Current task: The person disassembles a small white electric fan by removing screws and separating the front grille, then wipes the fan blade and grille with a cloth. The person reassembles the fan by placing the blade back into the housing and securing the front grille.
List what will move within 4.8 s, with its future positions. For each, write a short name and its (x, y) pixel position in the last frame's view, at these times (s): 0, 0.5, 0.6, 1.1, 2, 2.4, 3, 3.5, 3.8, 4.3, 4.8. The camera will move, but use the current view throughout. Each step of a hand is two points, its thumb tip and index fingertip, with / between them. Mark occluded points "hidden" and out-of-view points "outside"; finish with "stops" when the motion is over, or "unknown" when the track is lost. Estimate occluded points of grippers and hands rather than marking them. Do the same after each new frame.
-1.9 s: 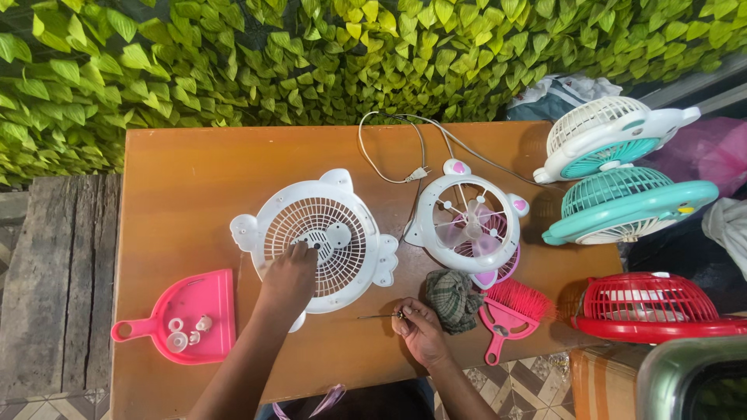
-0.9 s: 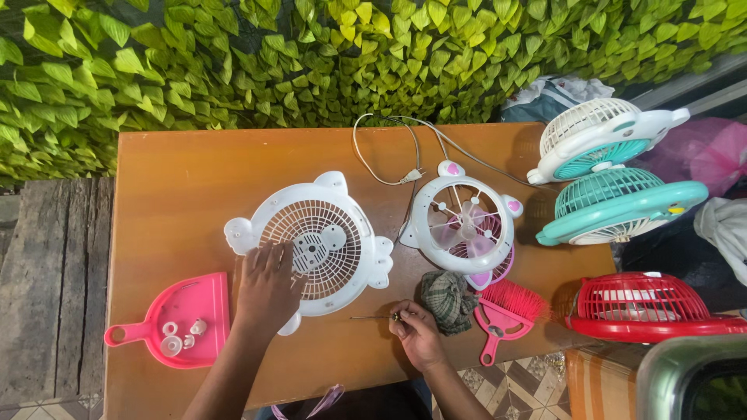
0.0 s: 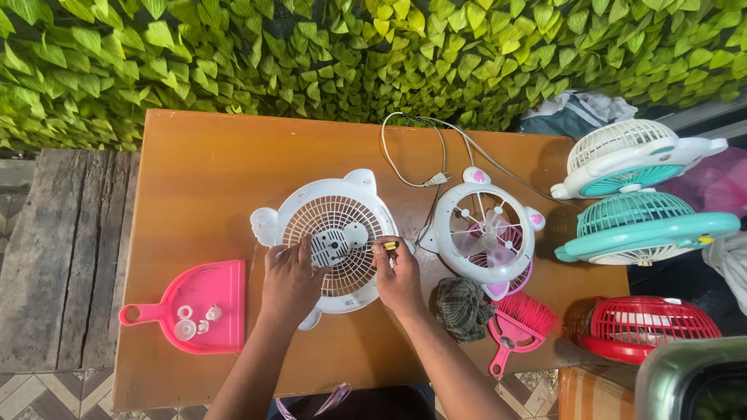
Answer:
yellow-handled screwdriver: (381, 246) hidden hidden hidden hidden hidden (392, 261) (413, 285) (423, 301) (408, 312) (406, 318)
left hand: (327, 270)/(304, 234) (318, 270)/(306, 236) (315, 272)/(306, 236) (317, 273)/(303, 236) (316, 275)/(304, 237) (312, 272)/(311, 241) (285, 271)/(276, 248) (205, 286)/(199, 271) (206, 276)/(198, 272) (206, 287)/(200, 282) (222, 284)/(212, 287)
right hand: (375, 249)/(375, 247) (330, 273)/(332, 264) (331, 268)/(332, 259) (328, 279)/(340, 269) (324, 277)/(337, 248) (331, 282)/(329, 262) (381, 261)/(375, 256) (437, 291)/(425, 288) (439, 303)/(428, 300) (427, 313)/(415, 309) (424, 318)/(411, 316)

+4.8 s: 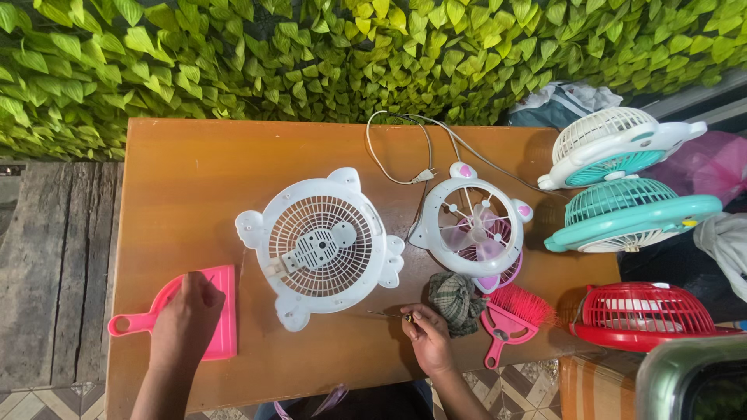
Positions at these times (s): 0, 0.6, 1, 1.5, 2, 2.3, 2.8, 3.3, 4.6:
yellow-handled screwdriver: (399, 315) (402, 322) (402, 323) (404, 327) (398, 274) (340, 244) hidden hidden hidden
left hand: (212, 289)/(201, 292) (294, 248)/(296, 244) (304, 248)/(307, 243) (316, 263)/(300, 235) (319, 265)/(300, 238) (317, 265)/(298, 239) (308, 262)/(299, 244) (313, 260)/(300, 237) (305, 265)/(302, 252)
right hand: (418, 315)/(404, 314) (419, 317)/(408, 317) (418, 317)/(408, 317) (421, 323)/(410, 323) (392, 276)/(391, 271) (331, 247)/(340, 242) (307, 246)/(318, 246) (321, 248)/(318, 240) (302, 243)/(303, 228)

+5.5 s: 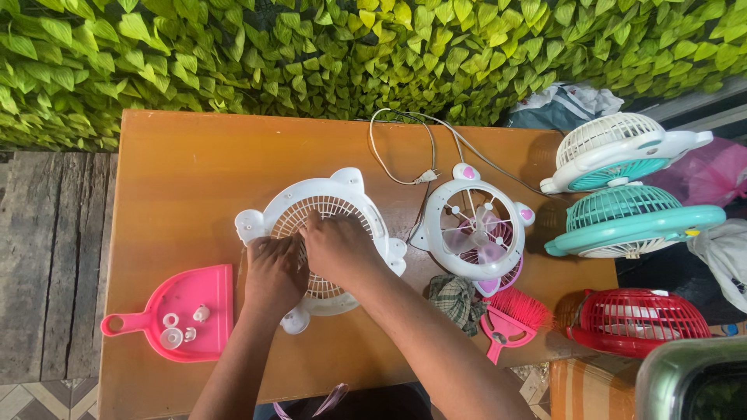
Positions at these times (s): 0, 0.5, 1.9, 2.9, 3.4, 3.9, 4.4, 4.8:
yellow-handled screwdriver: hidden hidden hidden hidden hidden (403, 299) (325, 337) (330, 334)
left hand: (306, 259)/(297, 233) (310, 260)/(296, 233) (298, 266)/(301, 244) (300, 263)/(302, 237) (310, 260)/(301, 230) (309, 275)/(298, 247) (309, 346)/(308, 339) (301, 317)/(306, 310)
right hand: (307, 236)/(320, 236) (302, 230)/(317, 224) (309, 243)/(311, 240) (310, 241)/(310, 232) (328, 245)/(324, 236) (411, 318)/(409, 296) (341, 355)/(335, 338) (392, 344)/(395, 331)

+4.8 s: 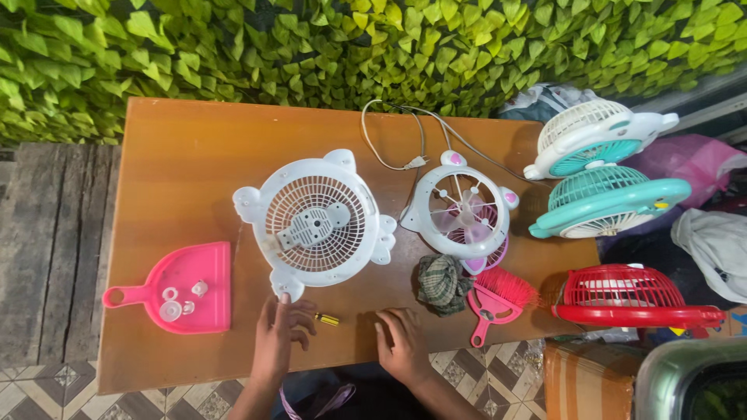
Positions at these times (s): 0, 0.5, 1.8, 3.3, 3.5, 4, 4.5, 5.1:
white fan rear housing with motor: (315, 222) (310, 224) (319, 224) (322, 221) (315, 214) (343, 163) stops
yellow-handled screwdriver: (317, 316) (317, 316) (281, 331) hidden hidden (426, 304) stops
translucent fan blade: (463, 218) (469, 220) (358, 314) (309, 310) (299, 303) (293, 295) (303, 290) (298, 288)
grey-green checked cloth: (442, 283) (442, 283) (442, 283) (442, 283) (442, 283) (442, 283) (439, 271) (317, 265)
left hand: (288, 298)/(294, 293) (264, 269)/(274, 271) (288, 334)/(272, 319) (324, 323)/(296, 300) (316, 317)/(286, 294) (309, 311)/(279, 286) (312, 310)/(291, 283) (312, 307)/(287, 283)
right hand: (377, 324)/(379, 311) (473, 247)/(491, 229) (373, 312)/(364, 295) (353, 293)/(347, 260) (349, 260)/(342, 251) (366, 228)/(363, 196) (448, 274)/(447, 250) (319, 270)/(307, 252)

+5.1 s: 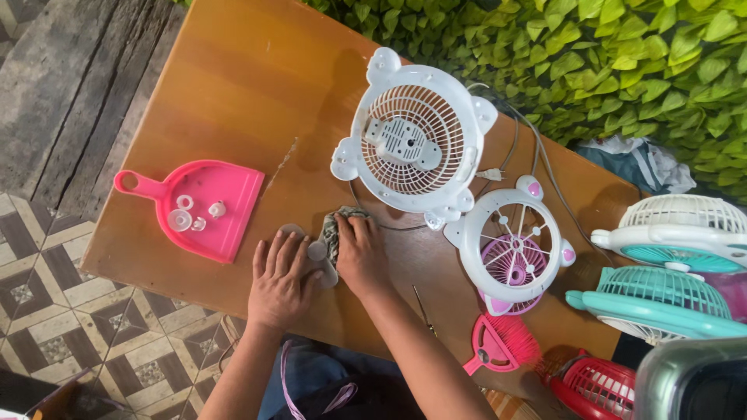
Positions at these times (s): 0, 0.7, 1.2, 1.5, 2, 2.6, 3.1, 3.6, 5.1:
translucent fan blade: (316, 251) (321, 248) (328, 263) (319, 254) (304, 251) (307, 248) (309, 250) (319, 258) (318, 250)
grey-green checked cloth: (342, 232) (350, 241) (383, 266) (366, 276) (344, 256) (342, 243) (344, 231) (358, 267) (353, 250)
left hand: (319, 272)/(305, 237) (325, 269)/(310, 236) (326, 278)/(312, 252) (321, 279)/(313, 250) (310, 267)/(303, 237) (303, 265)/(304, 236) (303, 267)/(304, 237) (320, 275)/(310, 266) (311, 267)/(313, 239)
right hand: (343, 239)/(338, 216) (346, 251)/(339, 230) (379, 281)/(386, 262) (359, 292)/(363, 266) (341, 273)/(337, 246) (340, 252)/(338, 229) (340, 246)/(341, 223) (349, 285)/(355, 264) (347, 263)/(351, 241)

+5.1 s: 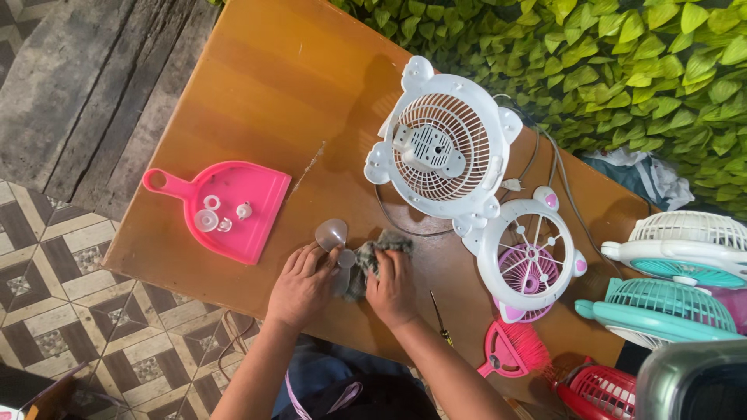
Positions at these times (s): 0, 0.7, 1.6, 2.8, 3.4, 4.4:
translucent fan blade: (342, 255) (344, 256) (344, 261) (342, 265) (332, 269) (345, 275)
grey-green checked cloth: (377, 257) (372, 262) (356, 286) (375, 257) (407, 316) (384, 266)
left hand: (334, 272)/(339, 245) (338, 272)/(341, 244) (322, 274)/(329, 257) (322, 278)/(326, 262) (323, 290)/(326, 285) (340, 289)/(334, 272)
right hand: (369, 269)/(374, 248) (369, 269)/(375, 255) (348, 312)/(344, 295) (373, 270)/(375, 249) (425, 310)/(419, 299) (378, 278)/(380, 260)

